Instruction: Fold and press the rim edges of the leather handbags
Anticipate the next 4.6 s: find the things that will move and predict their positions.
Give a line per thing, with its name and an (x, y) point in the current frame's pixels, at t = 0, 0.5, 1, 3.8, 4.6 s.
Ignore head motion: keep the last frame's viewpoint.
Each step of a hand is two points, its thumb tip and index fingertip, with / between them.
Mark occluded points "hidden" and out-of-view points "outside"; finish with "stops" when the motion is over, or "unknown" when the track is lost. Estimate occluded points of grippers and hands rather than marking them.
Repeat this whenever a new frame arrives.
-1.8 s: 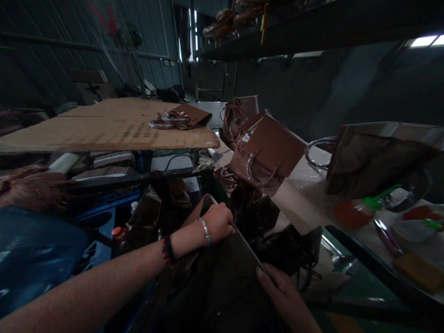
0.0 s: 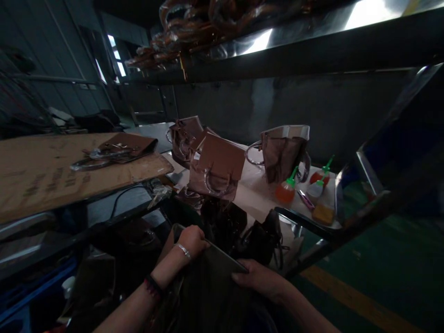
dark brown handbag with pale rim: (206, 292) (209, 270) (212, 250) (218, 283) (208, 290)

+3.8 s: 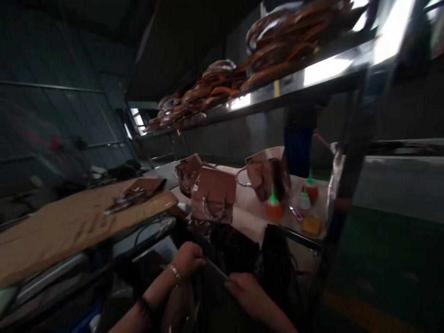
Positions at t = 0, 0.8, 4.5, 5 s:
dark brown handbag with pale rim: (205, 301) (197, 308) (209, 286) (210, 305)
right hand: (226, 285)/(230, 296) (208, 269)/(215, 280) unknown

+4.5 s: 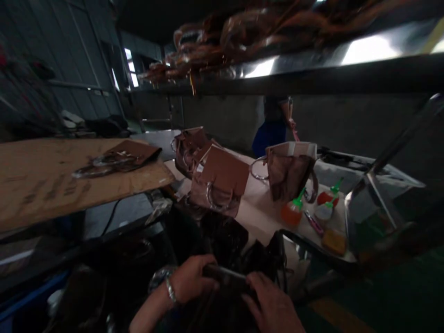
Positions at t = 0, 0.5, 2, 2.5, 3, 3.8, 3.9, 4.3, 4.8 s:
dark brown handbag with pale rim: (219, 308) (216, 332) hidden hidden (199, 318) outside outside outside outside

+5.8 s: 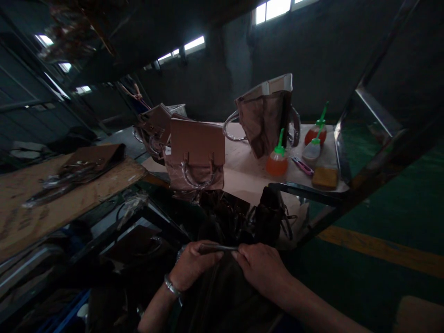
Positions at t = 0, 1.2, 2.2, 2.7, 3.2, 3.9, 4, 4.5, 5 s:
dark brown handbag with pale rim: (221, 296) (226, 305) (234, 314) (231, 301) (220, 308) (182, 303) (181, 304) (189, 302) (195, 296)
left hand: (224, 256)/(224, 250) (215, 245)/(216, 244) (218, 248)/(219, 246) (215, 249)/(216, 248) (207, 266)/(210, 271) (182, 262)/(191, 269) (175, 265)/(186, 270) (140, 301)/(159, 300) (150, 285)/(165, 283)
right hand: (238, 251)/(240, 262) (245, 254)/(248, 262) (245, 252)/(249, 261) (242, 250)/(242, 257) (228, 253)/(230, 258) (219, 277)/(213, 240) (229, 283)/(221, 237) (228, 248)/(224, 244) (233, 233)/(228, 232)

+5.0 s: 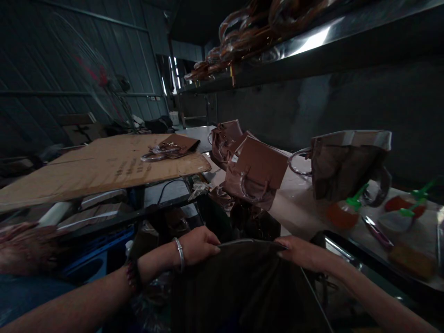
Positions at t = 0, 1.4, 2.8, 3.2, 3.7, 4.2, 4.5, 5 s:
dark brown handbag with pale rim: (239, 287) (221, 292) (231, 291) (232, 302) (235, 285) (241, 280) stops
left hand: (219, 254)/(221, 260) (216, 248)/(218, 255) (240, 264)/(252, 264) (245, 270)/(256, 270) (245, 257)/(253, 259) (248, 247)/(251, 249) (254, 249)/(259, 250) (255, 241)/(251, 247)
right hand: (281, 256)/(273, 252) (235, 238)/(236, 240) (255, 258)/(254, 252) (253, 264)/(252, 258) (251, 248)/(254, 254) (262, 250)/(260, 243) (264, 250)/(259, 247) (280, 320)/(278, 317)

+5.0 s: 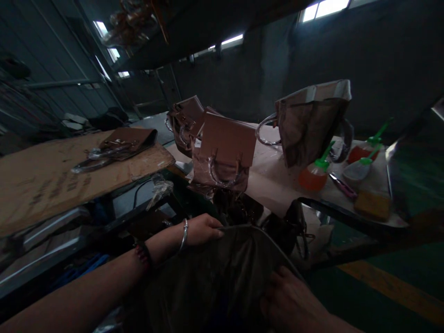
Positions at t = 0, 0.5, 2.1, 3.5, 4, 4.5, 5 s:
dark brown handbag with pale rim: (222, 282) (228, 288) (227, 280) (231, 317) (244, 323) (250, 328) (245, 326)
left hand: (227, 236)/(227, 241) (211, 255)/(208, 262) (209, 250)/(208, 258) (221, 276)/(225, 274) (236, 281)/(240, 275) (237, 280)/(239, 273) (233, 288)/(242, 272)
right hand: (266, 306)/(264, 302) (226, 296)/(224, 300) (220, 297)/(220, 286) (235, 267)/(238, 266) (253, 270)/(256, 277) (263, 272)/(264, 279) (255, 265)/(263, 276)

